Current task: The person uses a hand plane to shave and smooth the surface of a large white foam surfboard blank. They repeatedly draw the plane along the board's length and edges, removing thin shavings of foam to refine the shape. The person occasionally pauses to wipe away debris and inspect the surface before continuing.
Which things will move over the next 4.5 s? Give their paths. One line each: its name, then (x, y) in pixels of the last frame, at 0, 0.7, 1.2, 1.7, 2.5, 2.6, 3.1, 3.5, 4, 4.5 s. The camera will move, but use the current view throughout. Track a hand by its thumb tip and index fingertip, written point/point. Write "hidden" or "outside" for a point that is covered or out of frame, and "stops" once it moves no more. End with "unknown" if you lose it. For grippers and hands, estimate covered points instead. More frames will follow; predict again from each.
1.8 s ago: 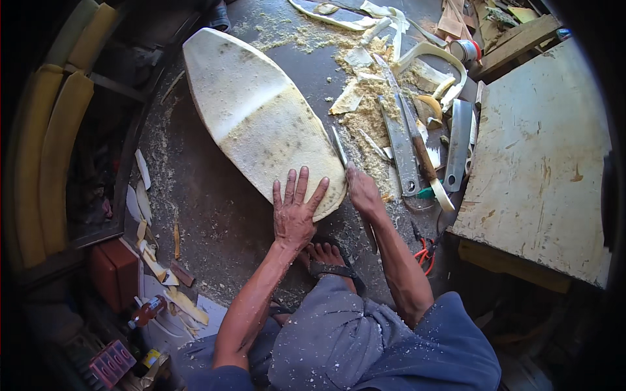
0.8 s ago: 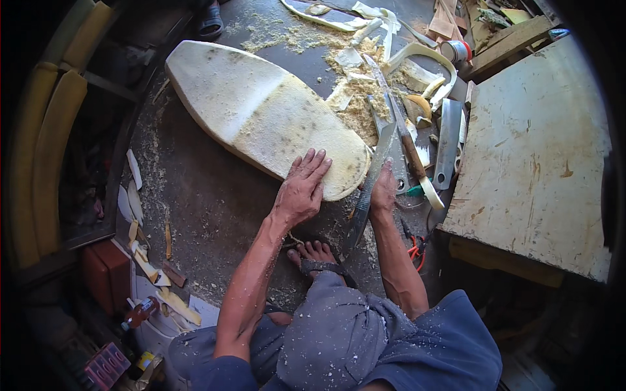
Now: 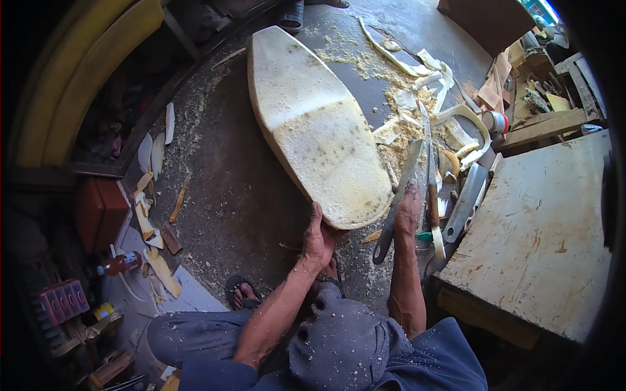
large white foam seat-shaped blank: (315, 127) (306, 140) (305, 146) (304, 145) (310, 144) (305, 144) (299, 145) (300, 146) (296, 145) (303, 145)
wide flat metal saw blade: (399, 200) (318, 209) (312, 146) (302, 159) (322, 163) (314, 228) (297, 206) (298, 158) (288, 170) (303, 240)
left hand: (315, 204)/(330, 197) (282, 221)/(299, 207) (282, 227)/(300, 214) (275, 227)/(292, 213) (276, 226)/(293, 213) (265, 229)/(278, 216) (265, 227)/(278, 214) (263, 228)/(277, 215) (264, 224)/(278, 213) (258, 227)/(274, 214)
right hand: (410, 184)/(403, 179) (310, 226)/(304, 217) (305, 179)/(300, 173) (296, 188)/(290, 180) (312, 196)/(306, 188) (305, 231)/(296, 226) (290, 203)/(287, 195) (281, 178)/(278, 170) (280, 188)/(275, 180) (293, 233)/(290, 226)

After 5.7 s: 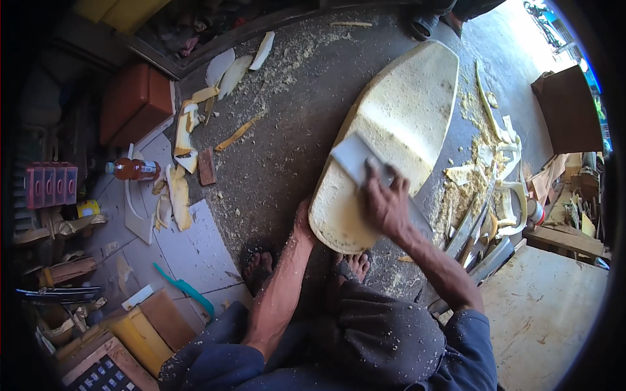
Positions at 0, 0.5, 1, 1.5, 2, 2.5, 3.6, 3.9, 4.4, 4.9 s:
large white foam seat-shaped blank: (387, 145) (387, 139) (387, 142) (381, 139) (359, 134) (358, 162) (353, 171) stops
wide flat metal saw blade: (383, 188) (395, 183) (385, 191) (416, 192) (462, 188) (455, 178) (410, 159) (415, 157) (396, 155) (456, 151)
left hand: (311, 194)/(333, 190) (305, 195)/(324, 189) (308, 188)/(327, 183) (360, 200)/(338, 190) (355, 136)/(356, 110) (352, 189)/(348, 160) unknown
right hand: (360, 212)/(360, 204) (366, 211)/(368, 204) (367, 199)/(370, 195) (411, 182)/(423, 168) (451, 173)/(457, 174) (438, 159)/(440, 163) (407, 139)/(411, 136) (410, 140)/(417, 136) (397, 137)/(401, 135) (428, 133)/(432, 130)

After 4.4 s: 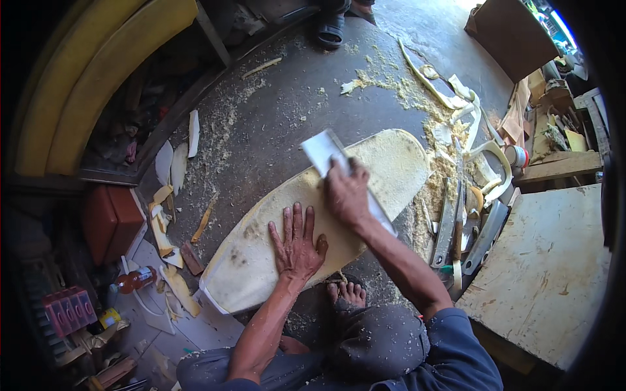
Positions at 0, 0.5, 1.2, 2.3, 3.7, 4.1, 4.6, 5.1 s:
wide flat metal saw blade: (349, 186) (409, 152) (373, 164) (376, 164) (397, 166) (358, 204) (416, 155) (374, 185)
right hand: (343, 169)/(348, 163) (374, 147)/(378, 141) (341, 164)/(343, 154) (337, 170)/(336, 159) (373, 170)/(376, 161) (355, 185)/(359, 177) (384, 149)/(390, 141) (354, 184)/(356, 173)

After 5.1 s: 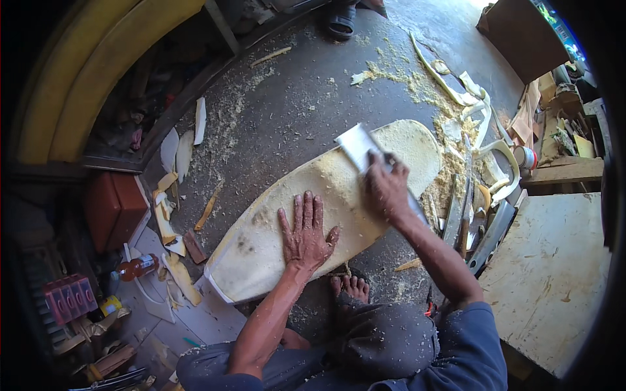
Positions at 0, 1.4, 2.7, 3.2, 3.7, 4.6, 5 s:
large white foam seat-shaped blank: (321, 210) (329, 213) (322, 212) (338, 207) (332, 210) (330, 213) (325, 216)
wide flat metal saw blade: (384, 179) (367, 170) (365, 198) (448, 168) (385, 208) (374, 179) (360, 182)
right hand: (365, 177)/(367, 165) (355, 176)/(354, 165) (368, 187)/(369, 182) (420, 165)/(423, 163) (389, 190)/(393, 188) (378, 161)/(380, 150) (370, 154)/(375, 143)

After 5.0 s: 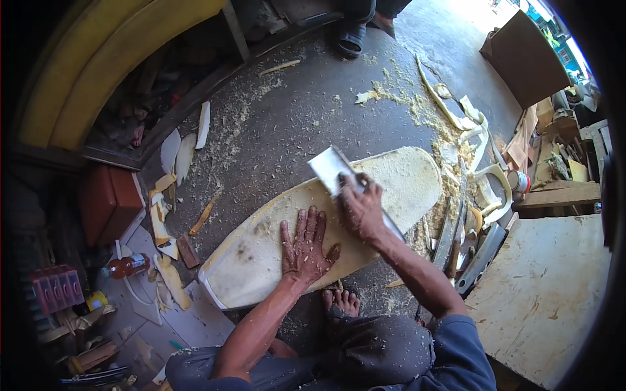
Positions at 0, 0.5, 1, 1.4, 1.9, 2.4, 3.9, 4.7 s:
large white foam seat-shaped blank: (321, 229) (320, 226) (324, 226) (333, 225) (325, 226) (324, 225) (259, 215) (264, 215)
wide flat metal saw blade: (357, 197) (402, 172) (377, 190) (432, 193) (367, 226) (415, 169) (331, 209) (334, 221)
left hand: (339, 245)/(322, 211) (340, 244)/(325, 211) (336, 243)/(319, 211) (339, 243)/(323, 210) (338, 243)/(322, 210) (342, 243)/(327, 210) (295, 203)/(276, 178) (288, 204)/(274, 179)
right hand: (369, 170)/(374, 159) (373, 161)/(379, 152) (374, 174)/(380, 165) (401, 185)/(406, 186) (369, 211)/(374, 203) (378, 162)/(384, 157) (322, 206)/(316, 190) (332, 233)/(326, 212)

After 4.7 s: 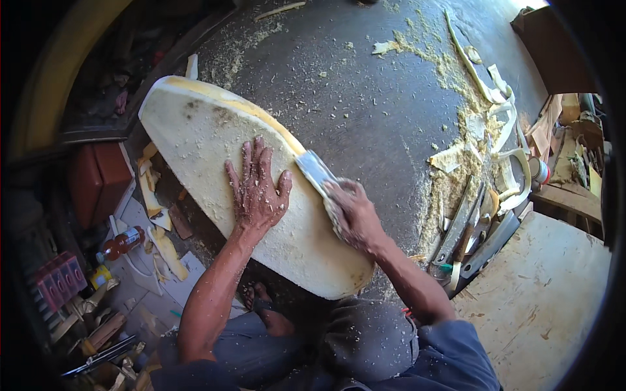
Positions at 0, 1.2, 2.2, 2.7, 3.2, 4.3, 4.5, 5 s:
large white foam seat-shaped blank: (254, 188) (250, 190) (252, 191) (262, 190) (261, 189) (256, 192) (272, 194) (264, 202)
wide flat metal saw blade: (335, 195) (375, 253) (351, 226) (322, 183) (311, 168) (383, 272) (415, 255) (417, 253)
left hand: (283, 174)/(265, 145) (274, 178)/(258, 149) (272, 178)/(258, 149) (280, 176)/(264, 147) (279, 177)/(263, 147) (269, 183)/(254, 153) (313, 196)/(296, 163) (328, 211)/(309, 176)
right hand: (332, 209)/(326, 185) (363, 260)/(359, 237) (350, 240)/(341, 217) (329, 199)/(319, 173) (324, 192)/(314, 170) (386, 283)/(380, 264) (413, 259)/(419, 242) (357, 262)/(356, 246)

